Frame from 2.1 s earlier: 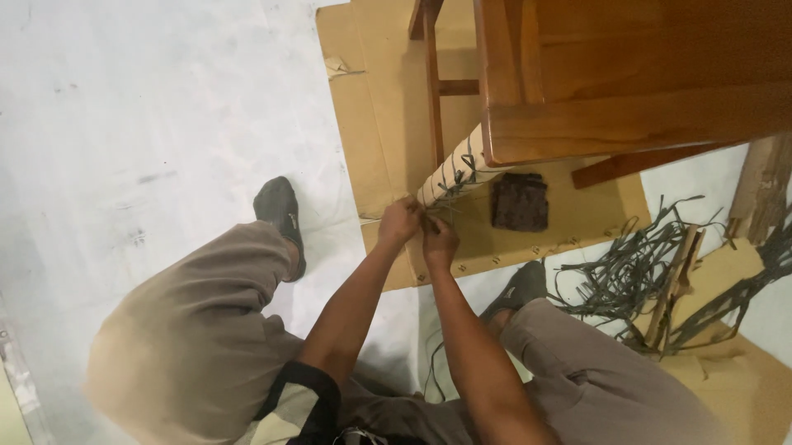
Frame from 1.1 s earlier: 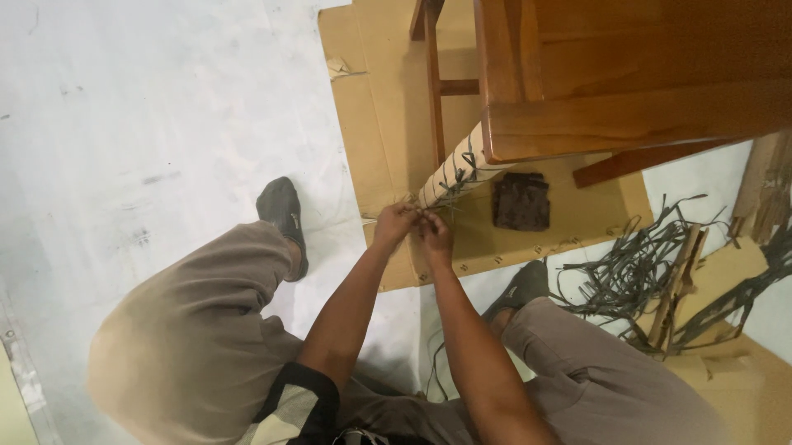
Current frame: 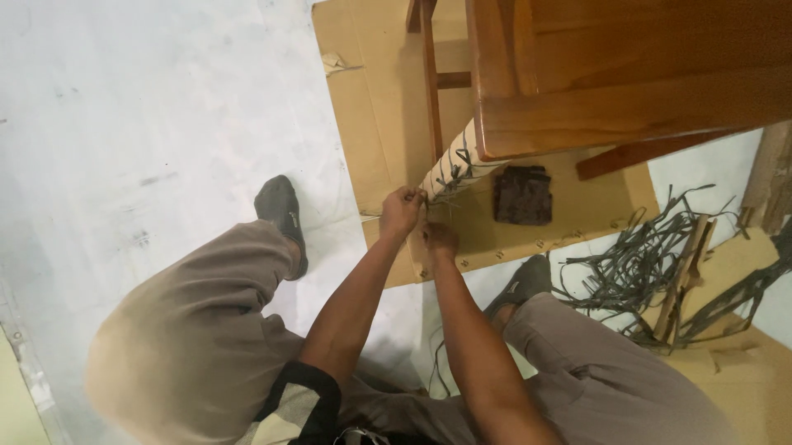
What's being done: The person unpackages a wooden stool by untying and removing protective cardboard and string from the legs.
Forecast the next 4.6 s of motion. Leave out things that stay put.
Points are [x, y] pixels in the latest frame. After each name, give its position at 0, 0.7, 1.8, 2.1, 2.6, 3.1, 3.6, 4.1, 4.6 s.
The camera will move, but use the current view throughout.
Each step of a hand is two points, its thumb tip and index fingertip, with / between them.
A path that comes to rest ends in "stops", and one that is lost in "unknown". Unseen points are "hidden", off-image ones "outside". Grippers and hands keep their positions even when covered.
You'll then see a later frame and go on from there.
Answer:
wooden chair: [613, 68] [613, 68] [613, 68] [613, 68] [613, 68] [647, 26] [632, 23] outside [633, 0]
folded dark brown cloth: [522, 195] [522, 195] [515, 189] [501, 183] [507, 185] [589, 204] stops
left hand: [424, 195]/[422, 195] [423, 201]/[424, 196] [427, 189]/[429, 178] [424, 186]/[427, 177] [421, 148]/[427, 146] [470, 5]/outside outside outside outside
right hand: [425, 239]/[424, 240] [422, 238]/[428, 237] [477, 225]/[487, 207] [462, 209]/[470, 198] [480, 182]/[486, 173] [612, 122]/[637, 142] [589, 124]/[630, 143] [645, 114]/[675, 94] [658, 111]/[684, 88]

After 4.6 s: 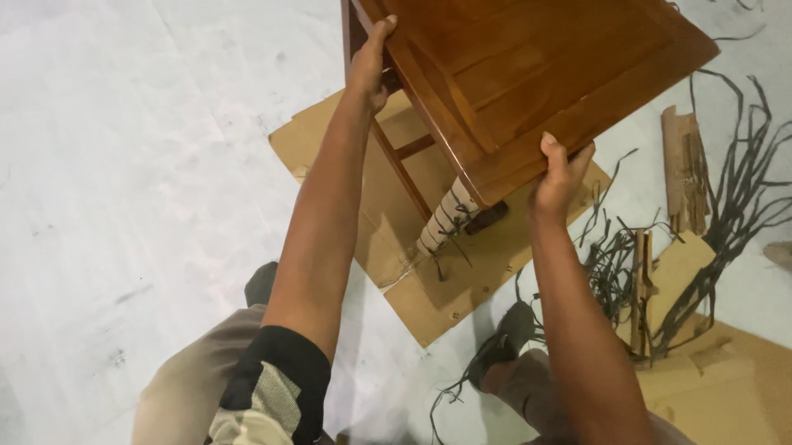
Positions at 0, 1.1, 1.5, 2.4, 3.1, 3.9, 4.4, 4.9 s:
wooden chair: [514, 68] [424, 85] [403, 85] [403, 73] [400, 86] [385, 111] stops
long folded cardboard strip: [641, 292] [641, 292] [641, 292] [641, 292] [641, 292] [641, 292] [668, 283] [652, 285]
large flat cardboard sheet with printed symbols: [427, 200] [395, 223] [390, 218] [395, 212] [401, 217] [397, 211] stops
left hand: [390, 23]/[401, 31] [332, 118]/[341, 122] [328, 124]/[315, 137] [315, 110]/[314, 122] [336, 149]/[325, 162] [488, 288]/[488, 287] [501, 341]/[499, 335] [490, 331]/[489, 327]
right hand: [553, 146]/[570, 126] [551, 135]/[543, 116] [550, 120]/[542, 108] [560, 173]/[561, 157] [581, 157]/[577, 139] [549, 245]/[544, 242] [652, 331]/[662, 332] [611, 328]/[608, 326]

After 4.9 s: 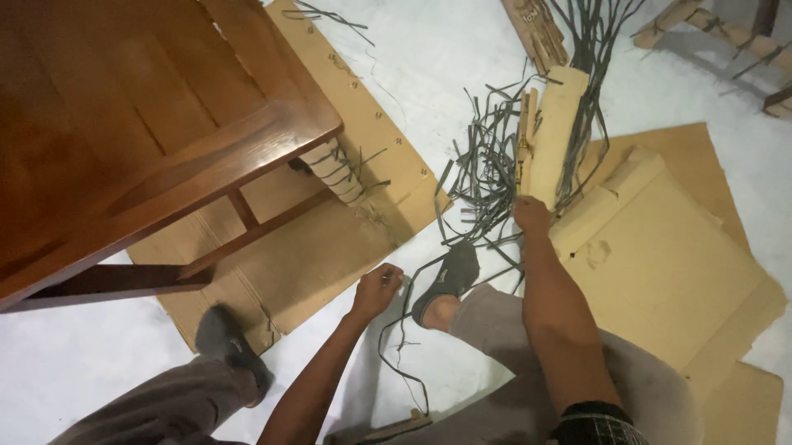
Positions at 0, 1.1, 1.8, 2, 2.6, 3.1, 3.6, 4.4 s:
long folded cardboard strip: [526, 148] [392, 233] [334, 255] [301, 271] [247, 253] [219, 255] stops
left hand: [400, 279]/[400, 274] [374, 259]/[371, 255] [309, 284]/[310, 266] [268, 296]/[270, 277] [202, 279]/[175, 270] [161, 289]/[159, 277] [187, 292]/[164, 280] [221, 272]/[195, 253]
right hand: [522, 204]/[522, 202] [381, 266]/[372, 268] [360, 253]/[351, 267] [375, 235]/[364, 243] [338, 202]/[345, 198] [329, 207]/[334, 198] [330, 199]/[334, 195] [309, 224]/[299, 205]

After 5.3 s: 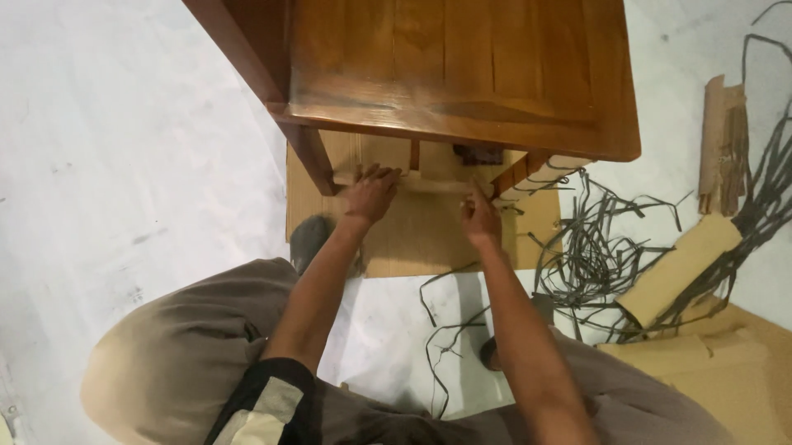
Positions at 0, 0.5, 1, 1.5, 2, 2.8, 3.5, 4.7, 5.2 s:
black tie string: [432, 279] [432, 285] [448, 235] [446, 231] [465, 239] [466, 221] [468, 220] [484, 188] [480, 180]
left hand: [397, 187]/[396, 176] [432, 239]/[438, 227] [441, 235]/[441, 233] [442, 234]/[442, 231] [454, 225]/[457, 218] [460, 198]/[463, 187] [478, 181]/[470, 179] [480, 181]/[471, 180] [474, 193]/[474, 187]
right hand: [466, 206]/[472, 179] [438, 275]/[439, 274] [438, 252]/[446, 240] [452, 231]/[456, 229] [463, 234]/[465, 232] [471, 209]/[467, 212] [470, 204]/[469, 207] [493, 182]/[487, 179] [488, 166]/[486, 159]

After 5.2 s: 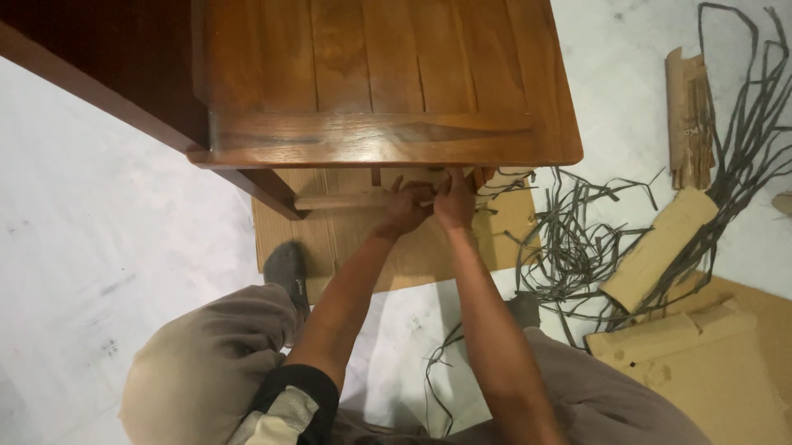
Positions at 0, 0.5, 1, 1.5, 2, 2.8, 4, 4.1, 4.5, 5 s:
left hand: [437, 207]/[437, 201] [437, 200]/[434, 192] [437, 186]/[431, 185] [440, 192]/[435, 194] [443, 192]/[435, 193] [438, 201]/[437, 205] [441, 207]/[441, 205] [441, 207]/[440, 204] [439, 203]/[438, 203] [437, 197]/[435, 192]
right hand: [446, 179]/[444, 172] [458, 206]/[456, 194] [442, 211]/[437, 205] [425, 218]/[427, 223] [443, 219]/[439, 218] [438, 221]/[433, 216] [450, 210]/[453, 208] [448, 211]/[450, 208] [444, 213]/[442, 210] [443, 210]/[440, 211]

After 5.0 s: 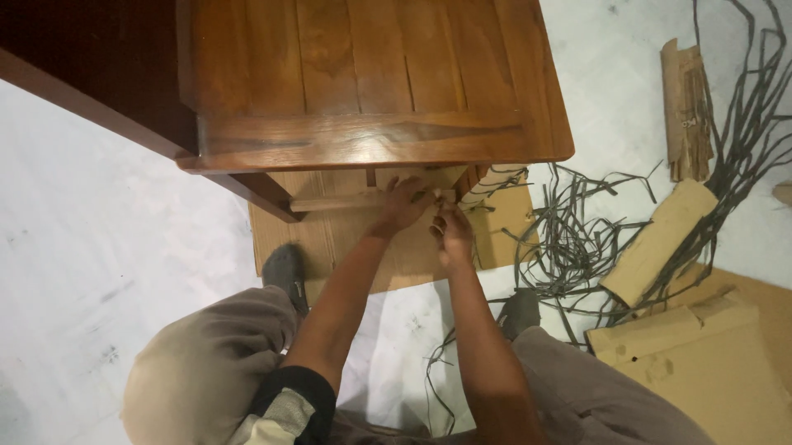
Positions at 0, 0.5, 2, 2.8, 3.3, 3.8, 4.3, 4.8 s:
left hand: [436, 193]/[434, 188] [436, 192]/[428, 195] [427, 179]/[426, 178] [443, 193]/[432, 192] [440, 198]/[432, 190] stops
right hand: [442, 207]/[439, 207] [449, 199]/[443, 205] [441, 223]/[438, 223] [440, 214]/[437, 206] [439, 210]/[437, 209] [443, 203]/[444, 202] [445, 200]/[450, 198] [444, 197]/[446, 195]

